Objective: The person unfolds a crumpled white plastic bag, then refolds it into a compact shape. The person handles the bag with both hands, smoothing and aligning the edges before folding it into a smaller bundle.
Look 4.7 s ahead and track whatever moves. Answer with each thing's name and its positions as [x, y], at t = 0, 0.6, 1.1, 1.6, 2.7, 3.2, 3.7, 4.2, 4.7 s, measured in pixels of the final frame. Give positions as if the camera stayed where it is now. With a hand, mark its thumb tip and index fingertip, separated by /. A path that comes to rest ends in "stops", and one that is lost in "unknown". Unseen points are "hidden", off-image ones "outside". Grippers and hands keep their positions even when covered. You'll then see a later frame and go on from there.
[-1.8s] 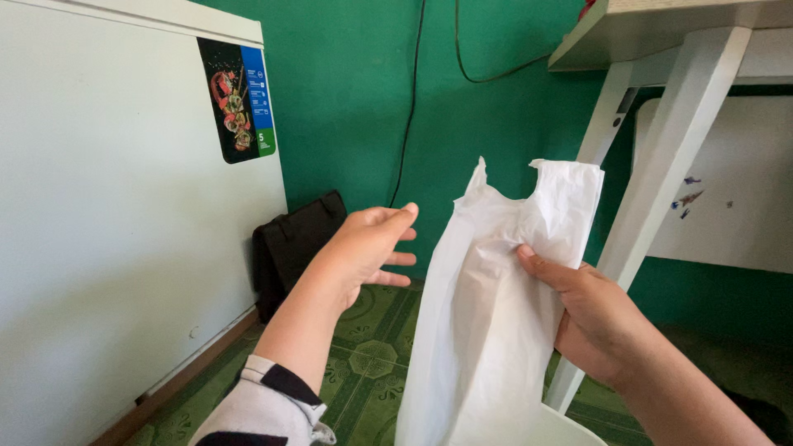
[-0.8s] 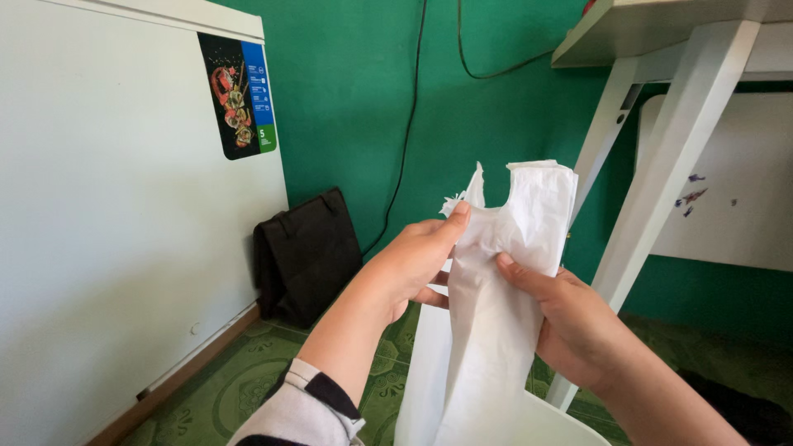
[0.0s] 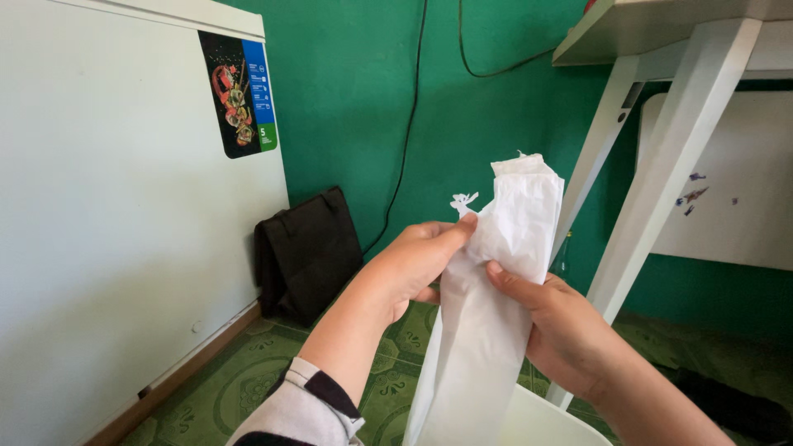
white plastic bag: [487, 304] [483, 299] [481, 301] [477, 302] [450, 287] [452, 289] [465, 298] [465, 299] [468, 289]
left hand: [472, 217]/[473, 239] [467, 225]/[470, 242] [463, 225]/[468, 240] [455, 225]/[458, 233] [424, 216]/[427, 220] [435, 228]/[436, 225] [453, 249]/[449, 249] [453, 251]/[451, 253] [450, 245]/[446, 253]
right hand: [493, 257]/[476, 270] [488, 261]/[476, 276] [487, 257]/[472, 272] [487, 255]/[470, 273] [559, 208]/[507, 229] [593, 197]/[557, 195] [619, 189]/[574, 189] [629, 187]/[570, 196] [573, 206]/[541, 224]

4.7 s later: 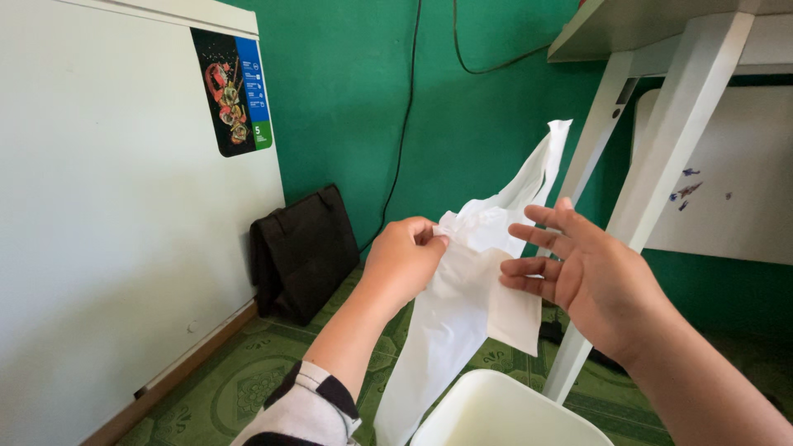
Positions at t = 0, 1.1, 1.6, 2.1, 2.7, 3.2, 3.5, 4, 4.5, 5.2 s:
white plastic bag: [463, 282] [477, 262] [474, 253] [478, 248] [494, 258] [503, 262] [499, 258] [494, 251] [494, 254] [495, 261]
left hand: [445, 239]/[441, 246] [448, 213]/[457, 232] [468, 218]/[464, 231] [454, 227]/[451, 220] [477, 238]/[486, 237] [475, 218]/[492, 234] [458, 213]/[483, 229] [443, 207]/[472, 218] [429, 202]/[460, 211] [407, 197]/[438, 200]
right hand: [567, 198]/[535, 216] [507, 234]/[498, 264] [495, 233]/[479, 267] [481, 249]/[491, 274] [484, 260]/[501, 272] [481, 263]/[490, 279] [479, 256]/[502, 259] [490, 258]/[501, 263] [517, 246]/[522, 256] [554, 228]/[525, 237]

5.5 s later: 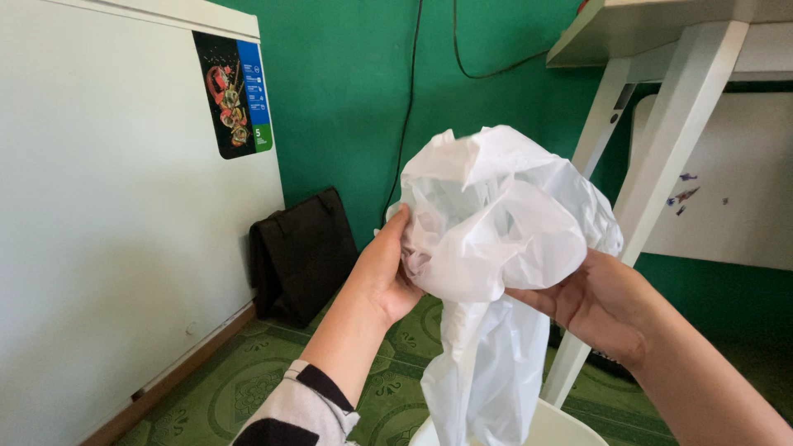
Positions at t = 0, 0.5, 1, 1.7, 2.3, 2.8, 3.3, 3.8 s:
white plastic bag: [498, 270] [502, 279] [506, 288] [500, 272] [507, 287] [504, 299] [510, 302] [503, 307]
left hand: [403, 208]/[432, 208] [394, 225]/[421, 225] [385, 233]/[415, 235] [359, 228]/[382, 229] [498, 199]/[431, 119] [472, 233]/[446, 183] [458, 217]/[451, 243] [437, 205]/[461, 218]
right hand: [558, 235]/[524, 237] [589, 233]/[545, 234] [600, 238]/[565, 245] [602, 230]/[570, 235] [581, 229]/[549, 230] [577, 226]/[554, 241] [561, 232]/[537, 238] [556, 256]/[533, 259]

